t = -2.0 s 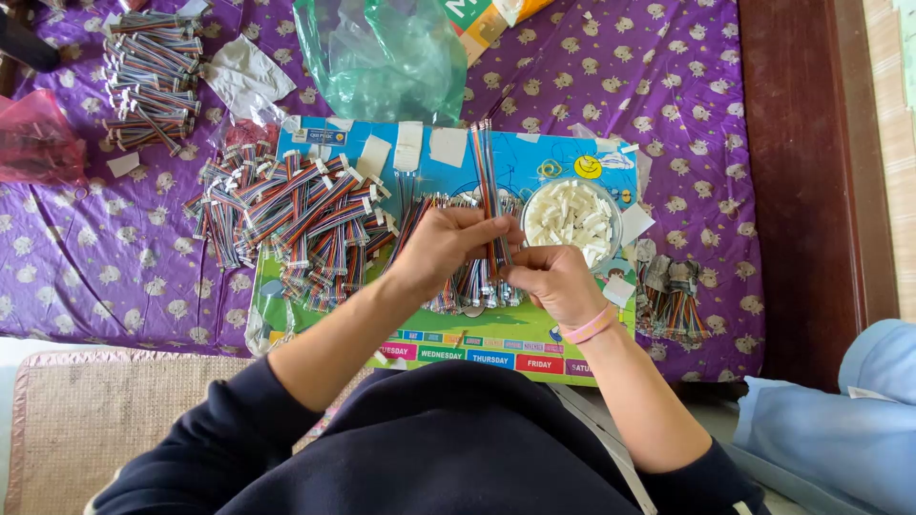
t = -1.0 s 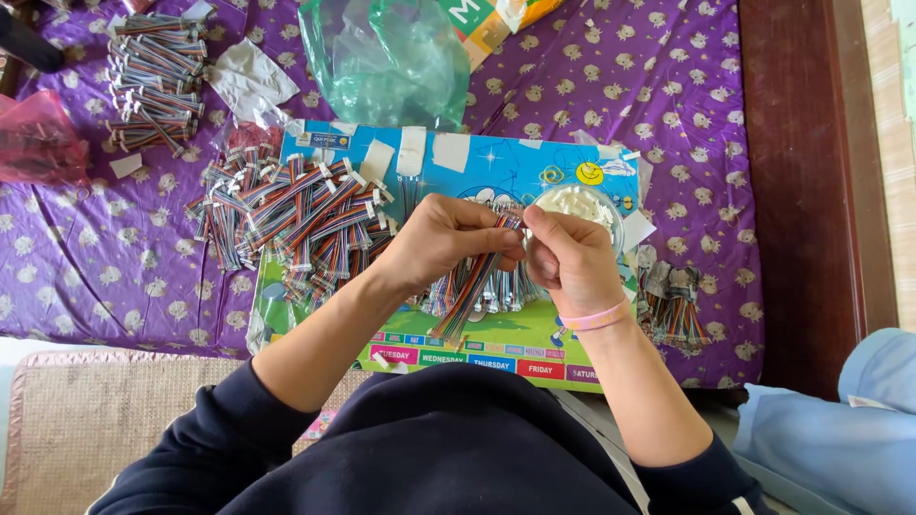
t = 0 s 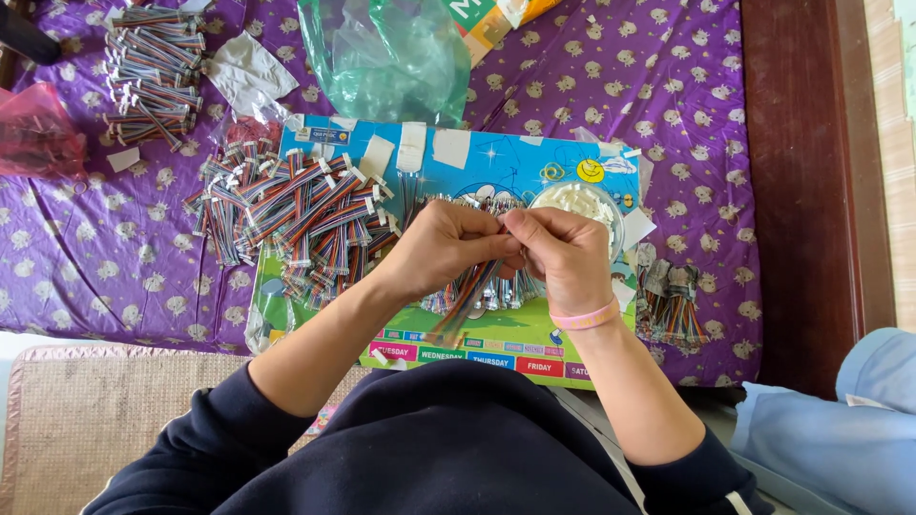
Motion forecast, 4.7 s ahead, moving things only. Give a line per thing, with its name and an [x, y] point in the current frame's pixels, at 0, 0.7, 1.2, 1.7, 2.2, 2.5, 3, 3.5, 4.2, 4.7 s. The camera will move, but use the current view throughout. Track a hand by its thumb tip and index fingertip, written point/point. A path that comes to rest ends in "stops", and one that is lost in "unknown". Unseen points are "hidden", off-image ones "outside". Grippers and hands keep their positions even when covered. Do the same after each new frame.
multicolored ribbon cable: [475, 283] [448, 285] [447, 280] [428, 277] [423, 275] [423, 275] [424, 284] [426, 283] [428, 281] [433, 275]
left hand: [518, 246]/[519, 254] [497, 265]/[501, 274] [503, 268]/[506, 276] [488, 276]/[492, 281] [487, 277]/[488, 282] [489, 273]/[490, 278] [485, 280]/[488, 287] [490, 278]/[493, 289] [485, 265]/[482, 285] [484, 239]/[481, 257]
right hand: [512, 212]/[506, 219] [514, 257]/[500, 237] [512, 260]/[502, 247] [520, 269]/[508, 257] [513, 266]/[501, 252] [510, 266]/[502, 255] [506, 270]/[500, 261] [500, 272]/[495, 268] [494, 263]/[495, 260] [512, 260]/[508, 254]

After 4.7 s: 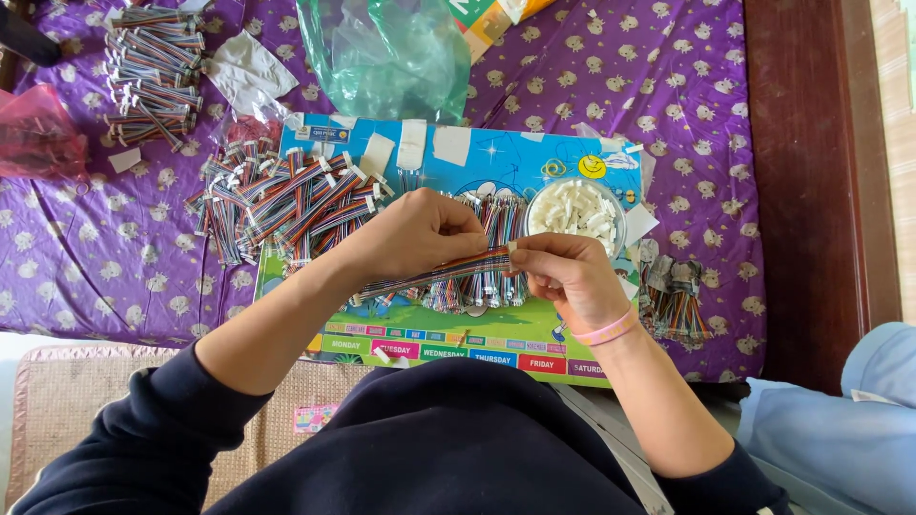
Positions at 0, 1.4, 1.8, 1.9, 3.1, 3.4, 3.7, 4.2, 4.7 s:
multicolored ribbon cable: hidden [485, 253] [497, 205] [489, 193] [465, 257] [474, 283] [472, 285] [468, 293] [463, 301]
left hand: [484, 237]/[481, 254] [474, 252]/[461, 265] [488, 236]/[493, 246] [485, 234]/[484, 240] [493, 195]/[498, 211] [518, 245]/[517, 250] [509, 249]/[505, 256] [514, 259]/[511, 267] [514, 255]/[514, 267]
right hand: [513, 257]/[508, 252] [494, 272]/[488, 282] [500, 264]/[486, 275] [503, 254]/[486, 273] [519, 258]/[501, 281] [517, 209]/[511, 232] [514, 211]/[517, 246] [512, 207]/[519, 253] [506, 212]/[507, 255]

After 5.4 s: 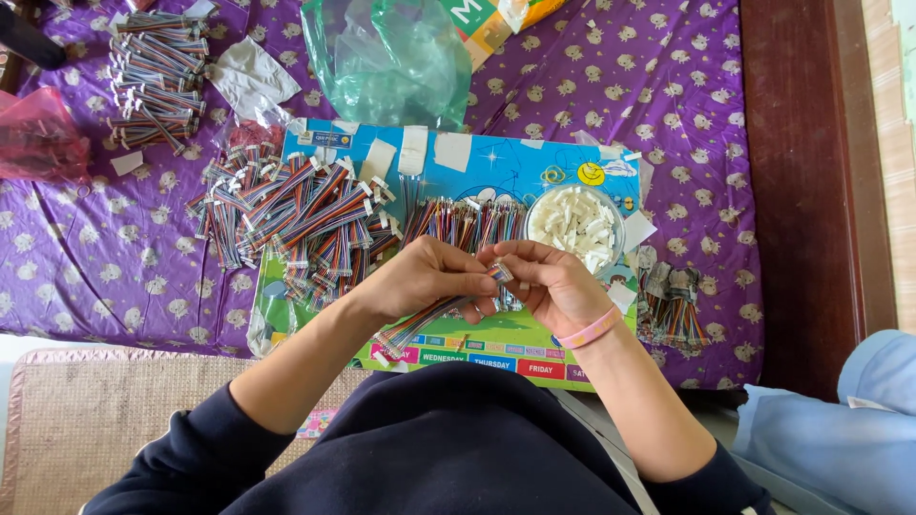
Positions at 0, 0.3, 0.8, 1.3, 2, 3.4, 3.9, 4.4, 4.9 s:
multicolored ribbon cable: [437, 310] [430, 305] [416, 303] [416, 297] [412, 292] [409, 294] [411, 297] [413, 289] [420, 285]
left hand: [494, 287]/[496, 294] [490, 287]/[494, 292] [481, 298]/[486, 303] [480, 297]/[483, 302] [477, 295]/[482, 299] [478, 294]/[481, 299] [480, 293]/[483, 298] [472, 279]/[478, 299] [486, 268]/[489, 292]
right hand: [503, 258]/[494, 245] [505, 275]/[499, 264] [502, 278]/[492, 269] [512, 283]/[498, 270] [507, 280]/[493, 267] [501, 282]/[492, 270] [495, 281]/[493, 276] [494, 275]/[492, 270] [499, 270]/[498, 264]

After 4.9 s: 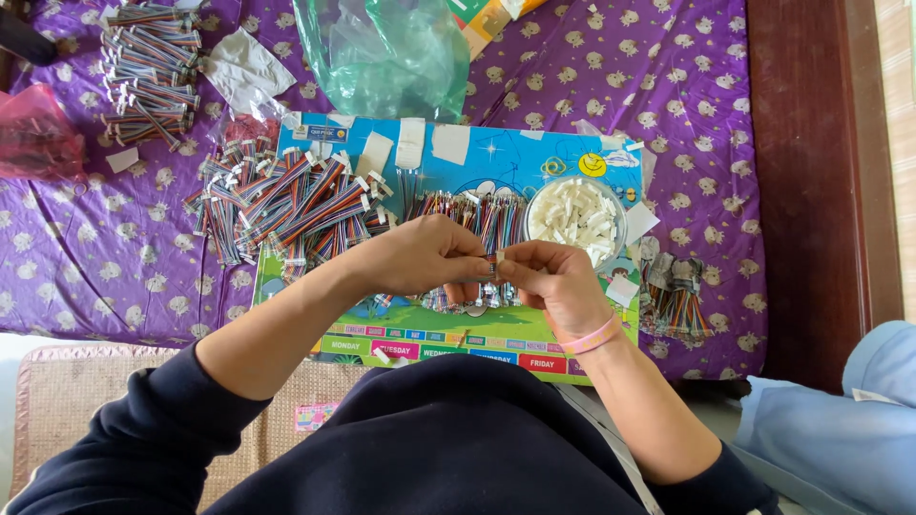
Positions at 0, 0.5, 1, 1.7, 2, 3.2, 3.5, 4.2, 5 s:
multicolored ribbon cable: [418, 285] [414, 272] [296, 222] stops
multicolored ribbon cable: hidden hidden hidden [461, 254] [456, 237] [465, 216] [467, 239] [461, 299] [461, 299]
small white plastic connector: [499, 263] [494, 263] [344, 214] stops
left hand: [485, 266]/[489, 291] [481, 276]/[466, 294] [436, 276]/[412, 278] [450, 262]/[435, 283] [446, 240]/[462, 262] [461, 164]/[478, 173] [466, 158]/[481, 166] [509, 256]/[502, 268] [506, 253]/[508, 267]
right hand: [499, 267]/[498, 261] [489, 264]/[491, 259] [527, 238]/[520, 238] [476, 279]/[465, 286] [476, 270]/[466, 281] [483, 284]/[489, 302] [478, 308]/[483, 333] [511, 220]/[504, 236] [509, 214]/[498, 238]

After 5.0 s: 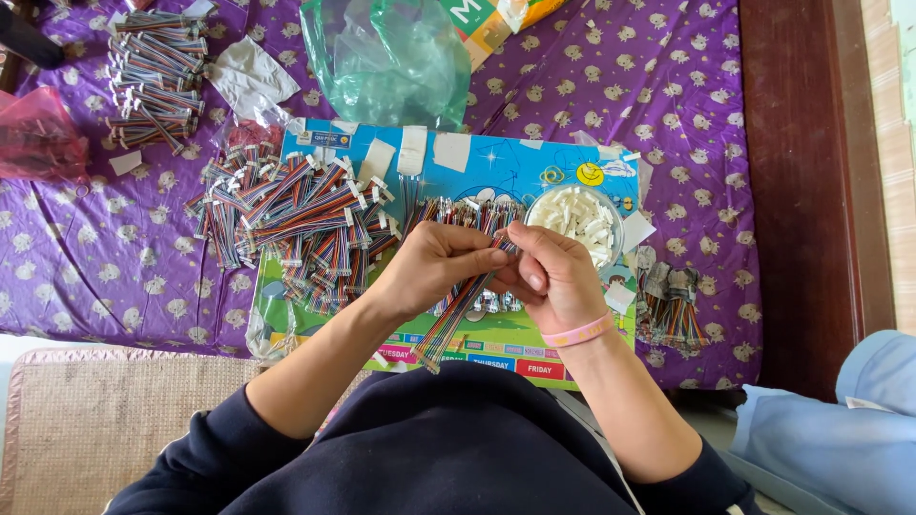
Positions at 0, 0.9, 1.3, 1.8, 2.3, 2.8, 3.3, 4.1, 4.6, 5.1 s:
multicolored ribbon cable: [462, 300] [451, 296] [433, 305] [430, 307] [441, 291] [430, 281] [429, 280] [428, 280] stops
small white plastic connector: hidden hidden [504, 265] [497, 288] [512, 269] [507, 269] [507, 268] [508, 273] [502, 272] [499, 270]
left hand: [507, 255]/[509, 269] [499, 255]/[503, 259] [489, 281]/[492, 288] [484, 288]/[487, 292] [503, 287]/[507, 287] [493, 286]/[495, 287] stops
right hand: [510, 218]/[499, 241] [508, 237]/[501, 256] [508, 270]/[499, 235] [495, 303]/[484, 282] [513, 266]/[501, 260] [518, 270]/[505, 260] [519, 270]/[507, 259] [519, 276]/[506, 267] [512, 274]/[500, 267] [511, 269]/[504, 265]

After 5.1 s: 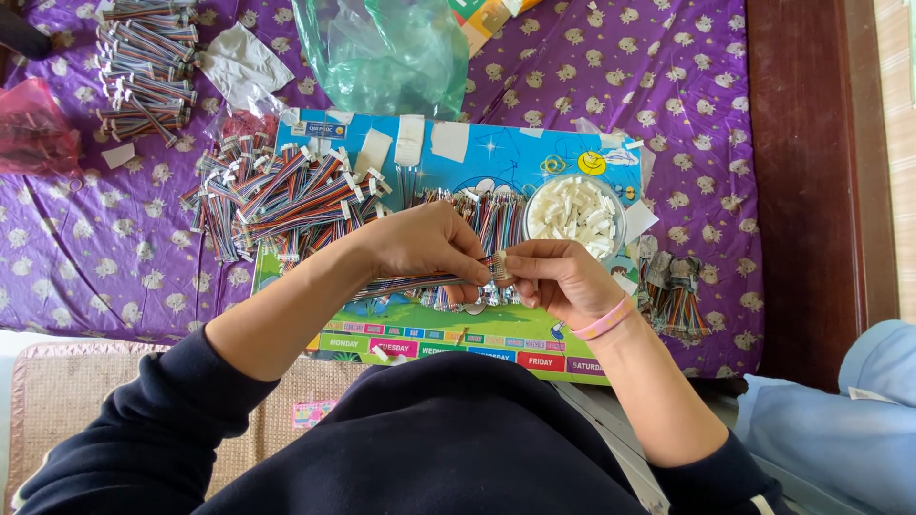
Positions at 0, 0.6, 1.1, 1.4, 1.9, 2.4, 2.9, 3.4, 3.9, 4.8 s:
multicolored ribbon cable: [422, 282] [420, 281] [417, 281] [420, 268] [429, 247] [423, 242] [356, 213] [325, 222] stops
multicolored ribbon cable: hidden hidden hidden hidden hidden hidden hidden hidden [477, 226] [460, 217]
small white plastic connector: [499, 265] [495, 260] [493, 264] [498, 254] [508, 249] [504, 249] [422, 204] [379, 216] [379, 216] hidden
left hand: [488, 280]/[490, 281] [491, 274]/[492, 281] [478, 270]/[480, 289] [481, 258]/[473, 280] [491, 255]/[474, 250] [484, 253]/[464, 254] [409, 210]/[406, 210] [438, 266]/[425, 273] [476, 226]/[488, 256] [460, 181]/[471, 191]
right hand: [511, 264]/[504, 260] [498, 267]/[497, 262] [491, 267]/[489, 264] [501, 259]/[501, 254] [509, 247]/[507, 246] [507, 252]/[503, 249] [513, 242]/[503, 243] [501, 260]/[493, 266] [483, 279]/[477, 282] [484, 289]/[493, 296]

